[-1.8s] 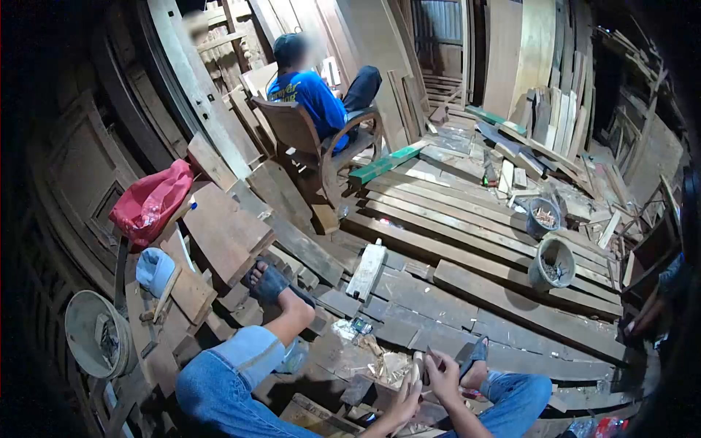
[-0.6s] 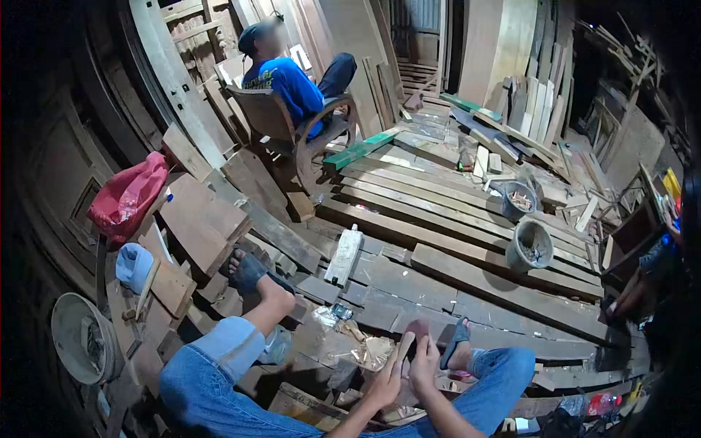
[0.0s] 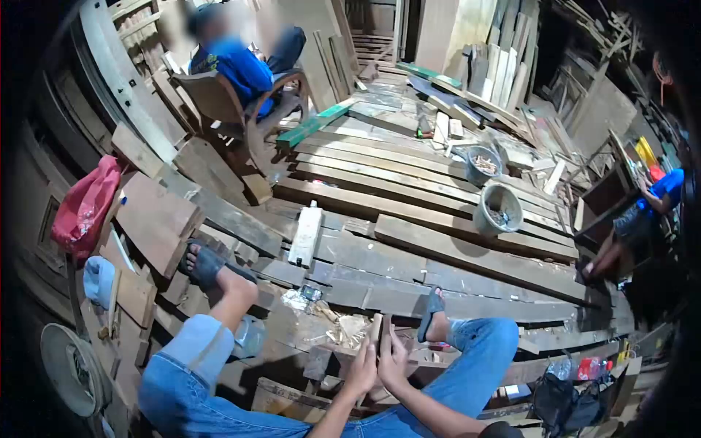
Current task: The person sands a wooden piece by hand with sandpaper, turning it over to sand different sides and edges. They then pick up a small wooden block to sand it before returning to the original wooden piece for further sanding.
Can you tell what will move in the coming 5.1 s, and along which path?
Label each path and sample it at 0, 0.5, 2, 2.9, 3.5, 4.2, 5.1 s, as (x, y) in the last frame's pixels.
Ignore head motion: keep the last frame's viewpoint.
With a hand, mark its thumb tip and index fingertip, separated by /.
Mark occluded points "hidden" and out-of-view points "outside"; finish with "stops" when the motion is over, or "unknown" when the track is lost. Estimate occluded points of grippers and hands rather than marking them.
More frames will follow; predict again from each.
pale flat wooden piece: (373, 337) (368, 332) (349, 341) (360, 361) (354, 352) (359, 325) (335, 303)
reddish-brown sandpaper sheet: (387, 332) (381, 328) (502, 243) (354, 324) (425, 244) (418, 231) (397, 310)
left hand: (373, 342)/(371, 329) (367, 337)/(368, 323) (349, 331)/(358, 334) (363, 337)/(368, 338) (352, 333)/(360, 336) (347, 317)/(369, 323) (333, 320)/(320, 305)
right hand: (386, 335)/(387, 319) (383, 328)/(381, 320) (529, 253)/(509, 241) (356, 330)/(355, 326) (426, 230)/(435, 209) (417, 218)/(417, 206) (402, 290)/(396, 287)

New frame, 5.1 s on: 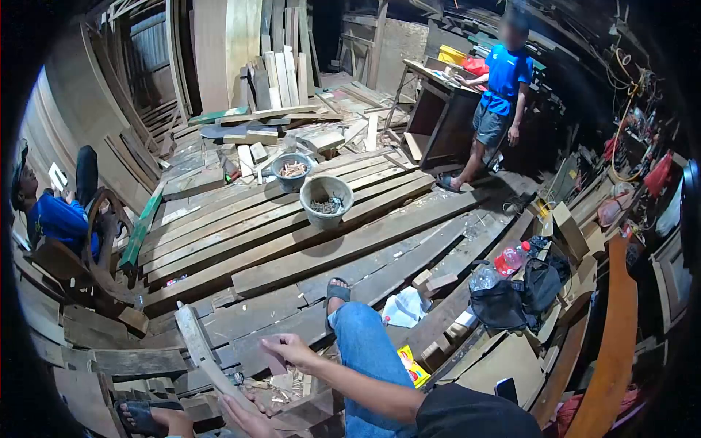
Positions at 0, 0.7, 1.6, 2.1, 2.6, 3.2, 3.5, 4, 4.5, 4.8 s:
pale flat wooden piece: (227, 385) (271, 394) (293, 393) (290, 383) (278, 388) (288, 386) (285, 390) (278, 393) (277, 387) (289, 388)
reddish-brown sandpaper sheet: (274, 358) (276, 374) (283, 368) (272, 358) (278, 369) (281, 368) (286, 366) (291, 380) (289, 372) (283, 367)
left hand: (236, 399)/(220, 394) (277, 406)/(264, 393) (297, 398)/(284, 384) (293, 392)/(282, 380) (281, 395)/(268, 383) (292, 395)/(280, 384) (291, 395)/(277, 386) (283, 399)/(273, 393) (288, 393)/(274, 382) (298, 390)/(275, 378)
right hand: (262, 342)/(260, 340) (276, 359)/(276, 359) (292, 352)/(285, 354) (283, 348)/(273, 354) (283, 362)/(270, 360) (293, 355)/(283, 364) (291, 357)/(280, 361) (289, 372)/(279, 373) (292, 362)/(287, 368) (289, 358)/(283, 364)

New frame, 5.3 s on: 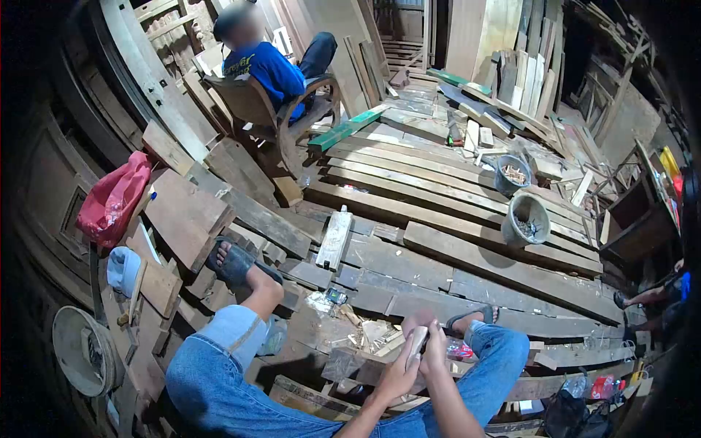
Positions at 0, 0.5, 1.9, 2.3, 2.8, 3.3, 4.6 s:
pale flat wooden piece: (414, 348) (408, 349) (408, 344) (400, 344) (405, 341) (401, 343) (400, 350)
reddish-brown sandpaper sheet: (419, 325) (419, 328) (421, 328) (414, 331) (417, 322) (402, 321) (407, 322)
left hand: (417, 356)/(409, 333) (408, 351)/(401, 335) (409, 351)/(405, 336) (401, 349)/(397, 334) (404, 348)/(400, 335) (400, 350)/(396, 337) (398, 344)/(384, 346)
right hand: (434, 322)/(423, 319) (429, 326)/(419, 323) (428, 329)/(418, 327) (424, 328)/(412, 325) (428, 321)/(415, 325) (417, 318)/(404, 321) (420, 319)/(408, 319)

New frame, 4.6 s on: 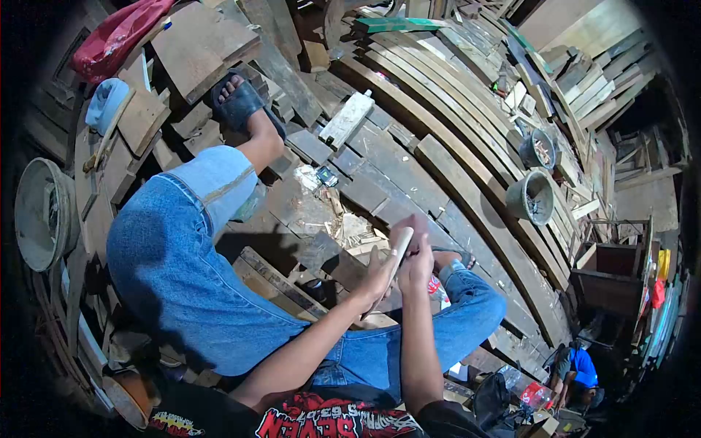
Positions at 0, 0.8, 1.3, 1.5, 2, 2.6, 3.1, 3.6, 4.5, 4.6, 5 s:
pale flat wooden piece: (393, 258) (401, 252) (413, 261) (413, 261) (414, 256) (408, 250) (401, 251) (410, 262) (424, 257) stops
reddish-brown sandpaper sheet: (411, 231) (418, 239) (420, 230) (428, 231) (438, 233) (416, 232) hidden hidden hidden hidden hidden
left hand: (397, 251)/(374, 247) (397, 256)/(397, 233) (406, 261)/(409, 240) (408, 261)/(412, 246) (415, 269)/(408, 254) (415, 251)/(423, 241) (409, 254)/(416, 245) (421, 263)/(425, 256) (433, 274)/(430, 241) (430, 271)/(431, 241) (433, 276)/(436, 246)
right hand: (427, 234)/(412, 228) (430, 243)/(417, 236) (441, 240)/(426, 235) (444, 246)/(430, 238) (453, 243)/(440, 238) (430, 231)/(420, 229) (394, 239)/(409, 219) (383, 246)/(386, 233) (422, 239)/(437, 226) (417, 237)/(440, 225) (412, 236)/(424, 224)

